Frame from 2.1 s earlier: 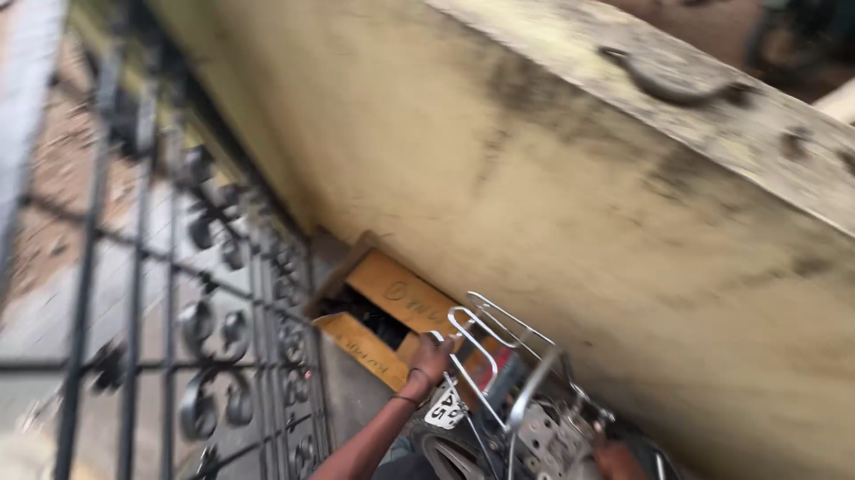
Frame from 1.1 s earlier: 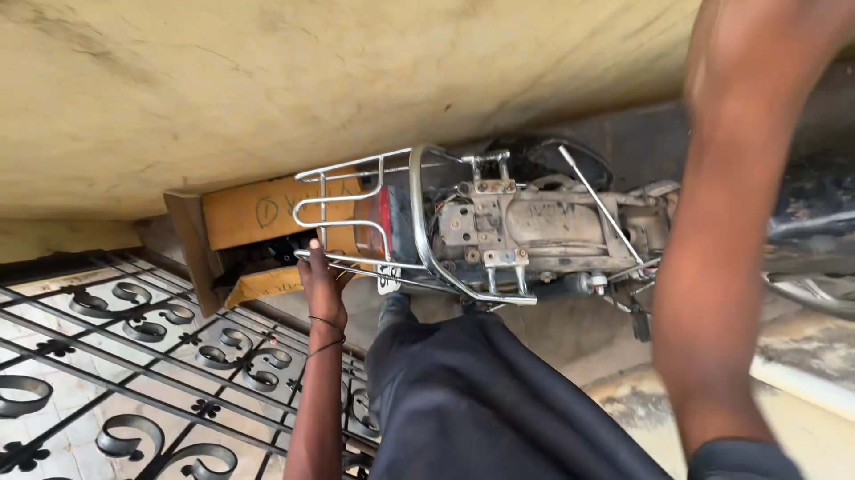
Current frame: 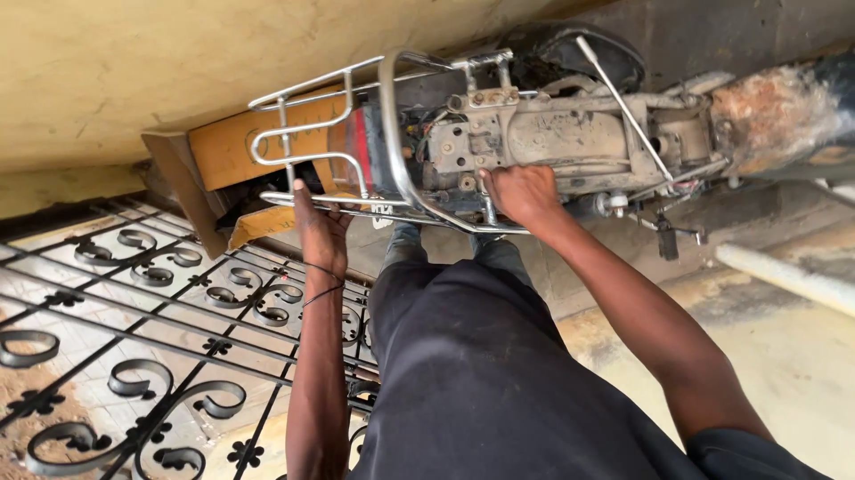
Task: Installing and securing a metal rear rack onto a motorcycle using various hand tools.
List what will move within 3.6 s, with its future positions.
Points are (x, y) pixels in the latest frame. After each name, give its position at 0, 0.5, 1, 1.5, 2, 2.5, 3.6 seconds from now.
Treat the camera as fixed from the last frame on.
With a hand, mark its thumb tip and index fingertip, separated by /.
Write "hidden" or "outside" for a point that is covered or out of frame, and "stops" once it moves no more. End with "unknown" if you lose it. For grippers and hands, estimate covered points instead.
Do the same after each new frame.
chrome rear rack: (377, 144) (373, 133) (373, 128) stops
left hand: (298, 183)/(318, 175) (293, 182)/(309, 175) (293, 178)/(317, 174) (296, 175)/(315, 169) (292, 173)/(307, 167) (293, 173)/(313, 168) (293, 174)/(305, 163)
right hand: (480, 171)/(503, 191) (494, 187)/(496, 155) (497, 178)/(502, 168) (486, 162)/(505, 181) (497, 178)/(501, 170) (482, 174)/(502, 167) (506, 160)/(525, 178)

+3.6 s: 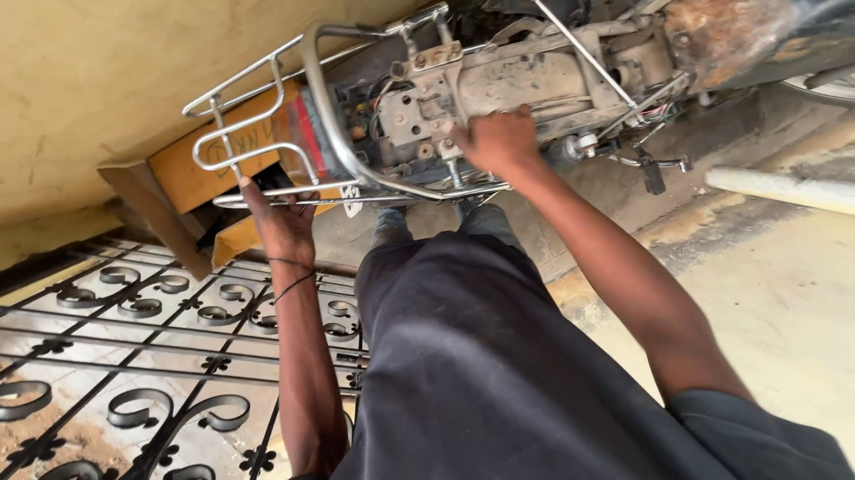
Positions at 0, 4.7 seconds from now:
T-handle socket wrench: (588, 56) (584, 21)
left hand: (242, 184)/(258, 173) (619, 64)/outside
right hand: (455, 130)/(481, 145) (610, 4)/(623, 2)

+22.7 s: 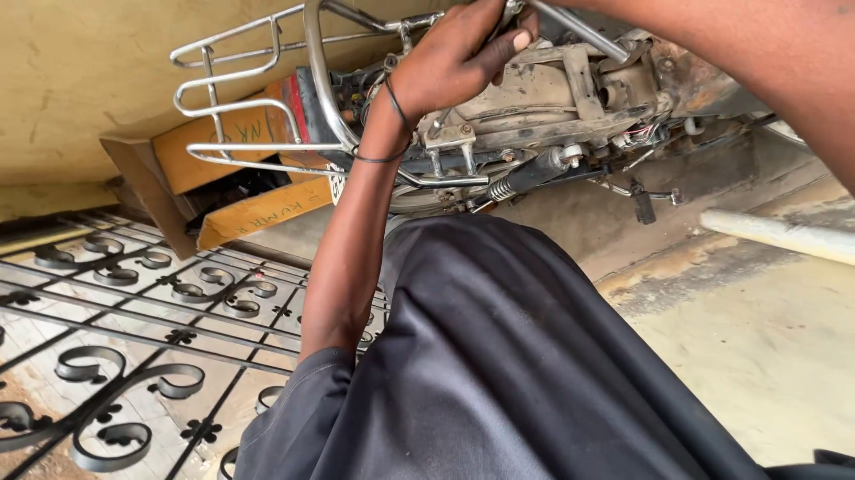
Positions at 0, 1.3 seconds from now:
T-handle socket wrench: (528, 13) (557, 48)
left hand: (528, 36)/(524, 16) (561, 62)/(559, 32)

